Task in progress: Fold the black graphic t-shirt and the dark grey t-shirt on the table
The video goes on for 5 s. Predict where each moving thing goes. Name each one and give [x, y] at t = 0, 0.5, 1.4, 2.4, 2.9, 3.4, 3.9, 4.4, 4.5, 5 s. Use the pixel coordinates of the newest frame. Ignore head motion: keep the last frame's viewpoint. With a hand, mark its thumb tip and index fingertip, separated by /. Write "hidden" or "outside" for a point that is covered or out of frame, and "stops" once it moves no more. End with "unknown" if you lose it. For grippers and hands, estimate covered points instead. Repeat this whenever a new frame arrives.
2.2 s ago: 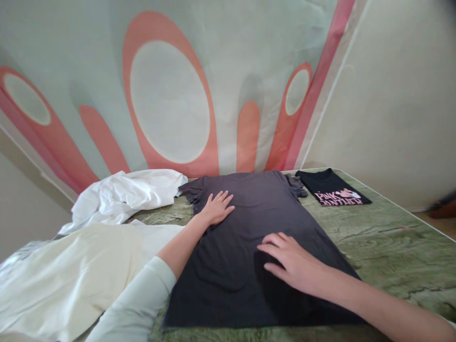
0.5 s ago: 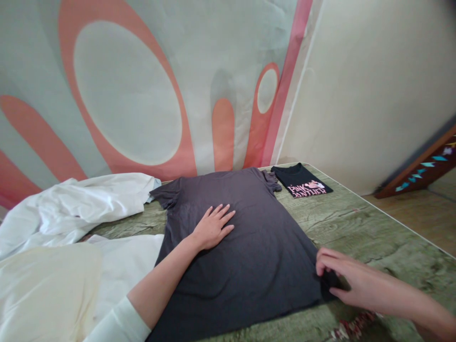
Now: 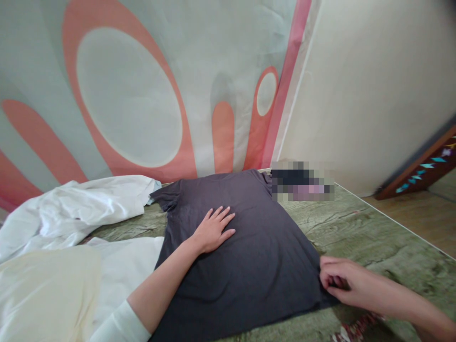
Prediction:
dark grey t-shirt: [232, 242] [234, 242] [236, 240] [236, 240] [231, 229] [229, 223] stops
left hand: [234, 232]/[236, 216] [237, 241]/[241, 224] [233, 247]/[233, 226] [222, 256]/[225, 235] [218, 187]/[219, 187] [216, 186]/[211, 180] [211, 186]/[204, 181] [204, 187]/[195, 181] [202, 187]/[194, 182] [218, 189]/[214, 182]
right hand: [334, 289]/[334, 294] [349, 298]/[341, 297] [243, 234]/[240, 215] [275, 244]/[267, 219] [228, 181]/[227, 181] [227, 181]/[229, 177] [228, 181]/[234, 176] unknown

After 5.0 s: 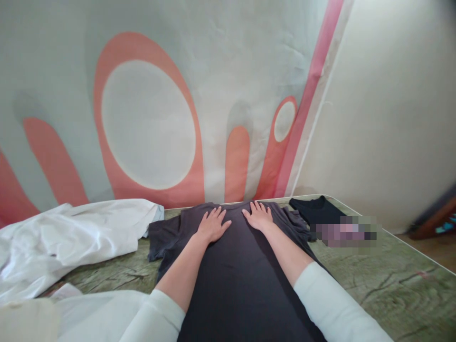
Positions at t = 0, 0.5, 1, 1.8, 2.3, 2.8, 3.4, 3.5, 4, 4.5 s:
dark grey t-shirt: [239, 266] [241, 267] [244, 270] [238, 269] [236, 277] [241, 281] [241, 281] [241, 281] [241, 281] [241, 278]
pile of cream, white and pink clothes: [50, 320] [50, 320] [50, 320] [50, 320] [50, 320] [50, 320] outside outside outside outside
left hand: [231, 222]/[227, 211] [229, 221]/[222, 210] [226, 220]/[219, 211] [191, 216]/[191, 210] [167, 220]/[161, 221] [160, 250]/[162, 239] [19, 340]/[61, 306] outside/[17, 269] [91, 273]/[100, 256] [163, 251]/[159, 254]

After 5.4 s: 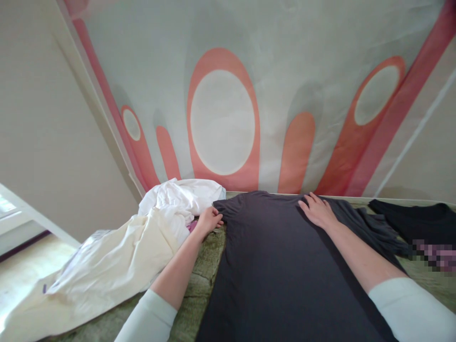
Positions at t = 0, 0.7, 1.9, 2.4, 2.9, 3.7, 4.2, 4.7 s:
dark grey t-shirt: [292, 261] [292, 260] [281, 251] [288, 248] [290, 252] [286, 255] [286, 254] [289, 250]
left hand: [222, 215]/[220, 216] [222, 215]/[219, 213] [242, 203]/[237, 196] [285, 208]/[280, 199] [285, 206]/[278, 196] unknown
right hand: [301, 202]/[305, 197] [217, 282]/[217, 249] [271, 210]/[275, 201] [286, 208]/[282, 200] [324, 203]/[327, 196] [385, 199]/[386, 200] [369, 202]/[365, 197] [314, 200]/[315, 192]

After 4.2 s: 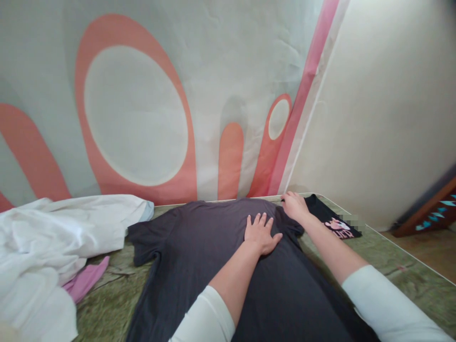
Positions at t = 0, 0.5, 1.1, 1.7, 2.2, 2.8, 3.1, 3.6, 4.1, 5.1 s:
dark grey t-shirt: [229, 266] [231, 262] [231, 263] [229, 267] [229, 264] [233, 263] [233, 263] [231, 270] [232, 275] [236, 275]
left hand: [283, 233]/[274, 219] [246, 218]/[237, 208] [248, 219]/[238, 209] [242, 223]/[231, 209] [237, 219]/[232, 207] [217, 210]/[211, 206] [219, 212]/[206, 206] [219, 210]/[206, 205] [273, 255]/[267, 235] [308, 269]/[305, 249]
right hand: [282, 203]/[280, 200] [247, 208]/[248, 200] [240, 207]/[238, 201] [212, 215]/[209, 211] [199, 215]/[200, 207] [242, 219]/[243, 209] [252, 209]/[255, 202] [264, 246]/[262, 230] [308, 226]/[304, 224] [302, 226]/[300, 221]

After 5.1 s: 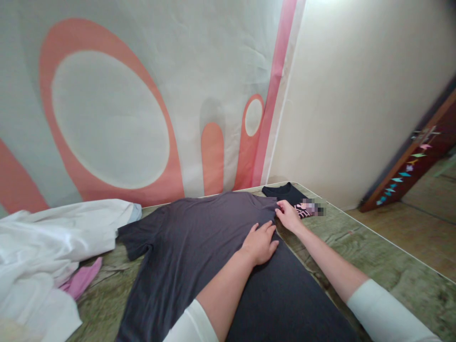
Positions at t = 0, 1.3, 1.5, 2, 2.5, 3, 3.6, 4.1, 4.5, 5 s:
dark grey t-shirt: [224, 258] [225, 260] [224, 262] [225, 262] [225, 262] [226, 263] [225, 265] [226, 268] [226, 272] [231, 271]
left hand: [279, 242]/[278, 227] [276, 240]/[276, 229] [277, 240]/[278, 233] [284, 249]/[281, 232] [283, 248]/[276, 229] [288, 259]/[286, 240] [315, 287]/[295, 249] [274, 288]/[276, 261] [190, 238]/[190, 225] [192, 233]/[191, 221]
right hand: [277, 210]/[276, 206] [272, 213]/[273, 216] [272, 215]/[273, 213] [275, 213]/[277, 221] [275, 222]/[279, 227] [275, 222]/[278, 227] [277, 222]/[279, 227] [275, 218]/[279, 222] [252, 232]/[252, 218] [253, 226]/[252, 212]

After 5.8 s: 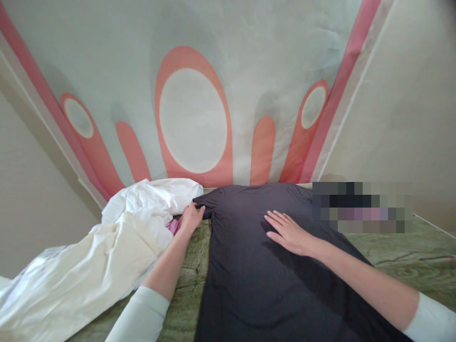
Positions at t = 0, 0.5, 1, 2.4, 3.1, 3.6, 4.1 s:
left hand: [203, 207]/[197, 205] [205, 209]/[199, 204] [204, 215]/[208, 213] [202, 210]/[205, 207] [201, 210]/[205, 207] [210, 210]/[215, 202] [246, 231]/[241, 216]
right hand: [271, 234]/[265, 217] [210, 272]/[208, 246] [210, 280]/[206, 250] [209, 313]/[197, 272] [203, 244]/[208, 223] [234, 222]/[240, 208] [311, 220]/[314, 210]

